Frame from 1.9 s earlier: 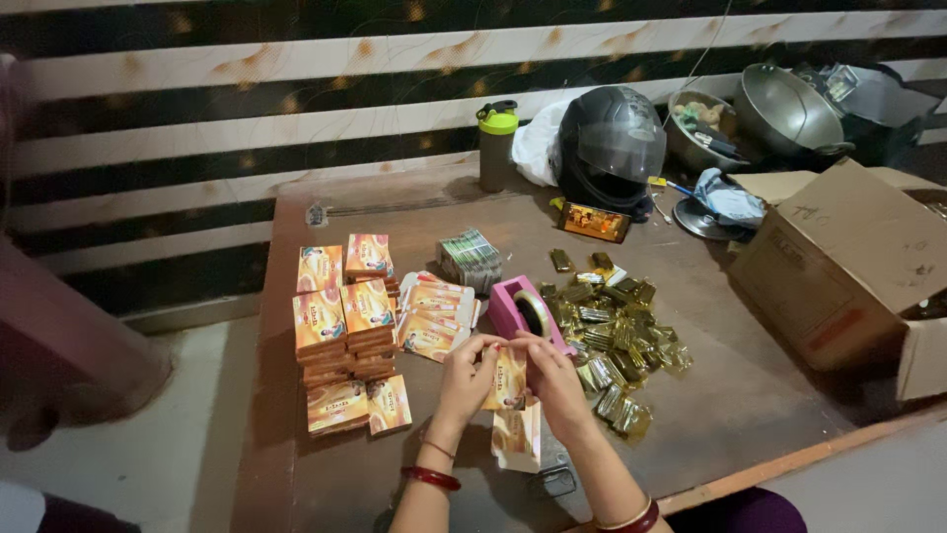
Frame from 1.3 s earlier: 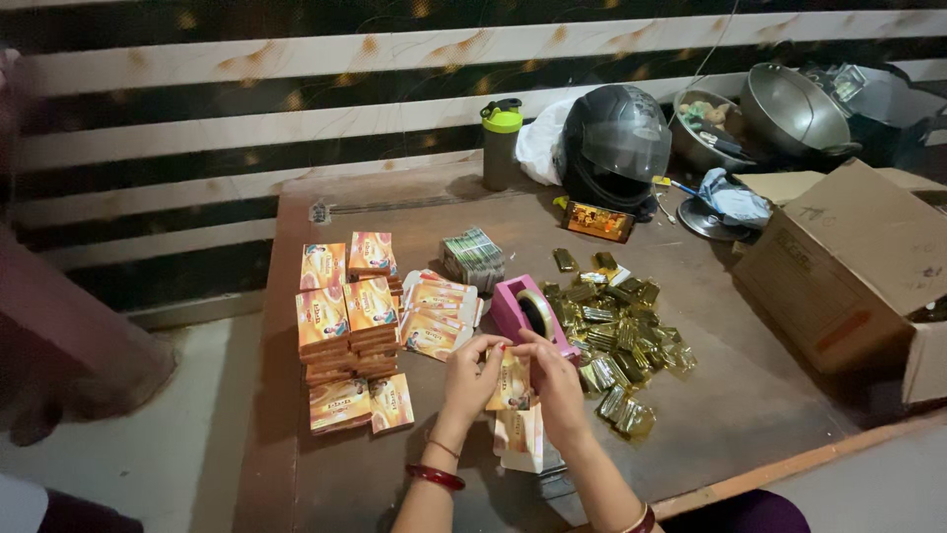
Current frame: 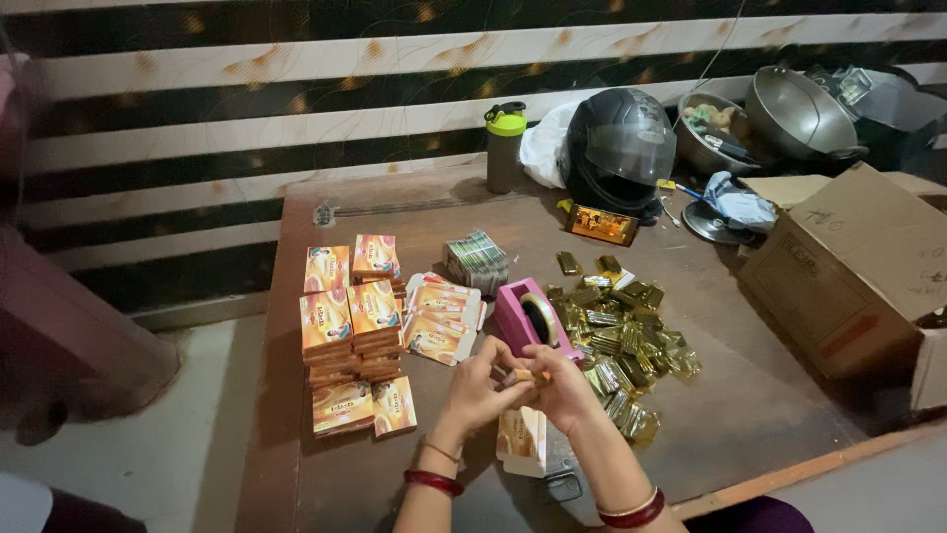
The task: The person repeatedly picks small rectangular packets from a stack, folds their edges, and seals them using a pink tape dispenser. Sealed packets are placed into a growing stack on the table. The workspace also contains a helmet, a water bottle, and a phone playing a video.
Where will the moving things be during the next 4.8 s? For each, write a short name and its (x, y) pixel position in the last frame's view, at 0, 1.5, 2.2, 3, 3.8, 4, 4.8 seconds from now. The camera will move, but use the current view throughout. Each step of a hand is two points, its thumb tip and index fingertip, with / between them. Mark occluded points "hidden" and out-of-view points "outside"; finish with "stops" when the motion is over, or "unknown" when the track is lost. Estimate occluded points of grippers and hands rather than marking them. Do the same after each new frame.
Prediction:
small orange printed packet: (519, 379) (374, 303) stops
small orange printed packet: (522, 440) (522, 440) (541, 441) (543, 443) (513, 362) (518, 367) (512, 376)
left hand: (530, 385)/(508, 361) (496, 348)/(484, 352) (490, 410)/(479, 382) (510, 427)/(499, 414) (496, 357)/(516, 367) (496, 351)/(519, 370) (509, 370)/(516, 364)
right hand: (535, 363)/(525, 350) (430, 397)/(434, 389) (523, 448)/(505, 382) (518, 434)/(532, 411) (506, 377)/(509, 341) (504, 376)/(514, 335) (507, 392)/(505, 377)

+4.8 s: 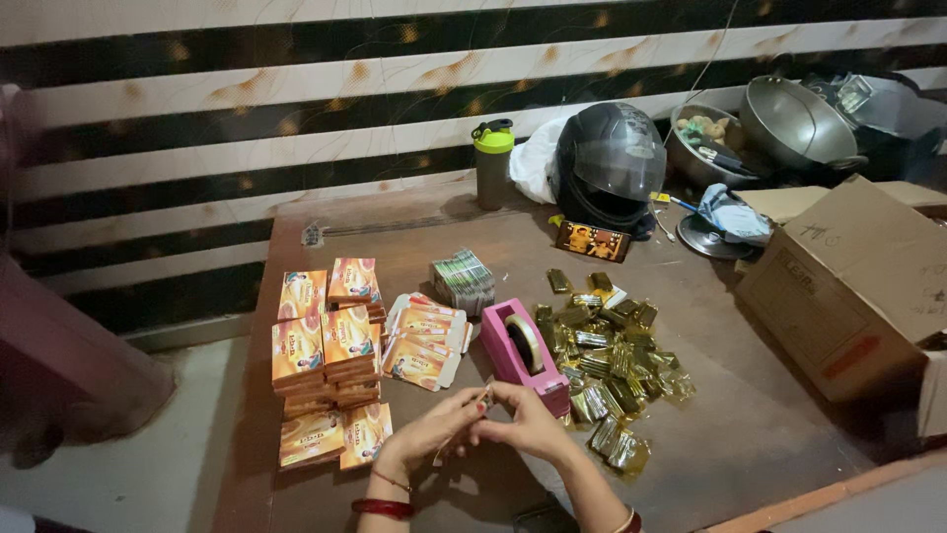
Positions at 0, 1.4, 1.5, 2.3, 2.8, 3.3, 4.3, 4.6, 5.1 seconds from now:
small orange printed packet: (466, 422) (483, 392) (486, 393) (481, 395) (480, 391) (483, 397) (494, 422) (489, 428) (486, 427)
left hand: (480, 404)/(492, 396) (471, 373)/(474, 363) (470, 371)/(471, 367) (465, 373)/(460, 375) (461, 380)/(453, 358) (462, 385)/(467, 368) (476, 383)/(475, 369) (482, 378)/(480, 394) (487, 385)/(487, 384)
right hand: (478, 429)/(476, 413) (480, 392)/(493, 376) (478, 390)/(497, 376) (498, 379)/(492, 380) (490, 389)/(501, 359) (491, 397)/(505, 359) (512, 379)/(509, 371) (507, 389)/(495, 383) (503, 384)/(502, 375)

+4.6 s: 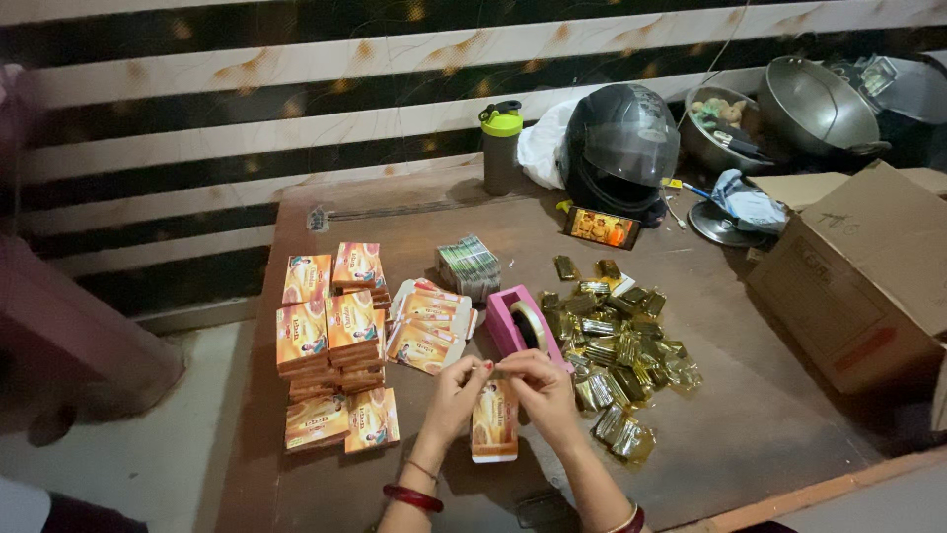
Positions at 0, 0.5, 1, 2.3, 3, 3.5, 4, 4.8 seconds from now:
small orange printed packet: (494, 416) (492, 415) (494, 385) (483, 380) (471, 389) (467, 393) (471, 394) (492, 421)
left hand: (487, 366)/(485, 382) (492, 373)/(492, 372) (509, 397)/(480, 360) (500, 380)/(468, 356) (456, 360)/(454, 355) (455, 363)/(451, 359) (459, 366)/(455, 360) (477, 375)/(479, 376)
right hand: (512, 377)/(501, 371) (509, 373)/(507, 363) (510, 369)/(506, 363) (495, 378)/(491, 363) (557, 364)/(552, 365) (551, 365)/(550, 373) (558, 386)/(558, 393) (534, 382)/(508, 374)

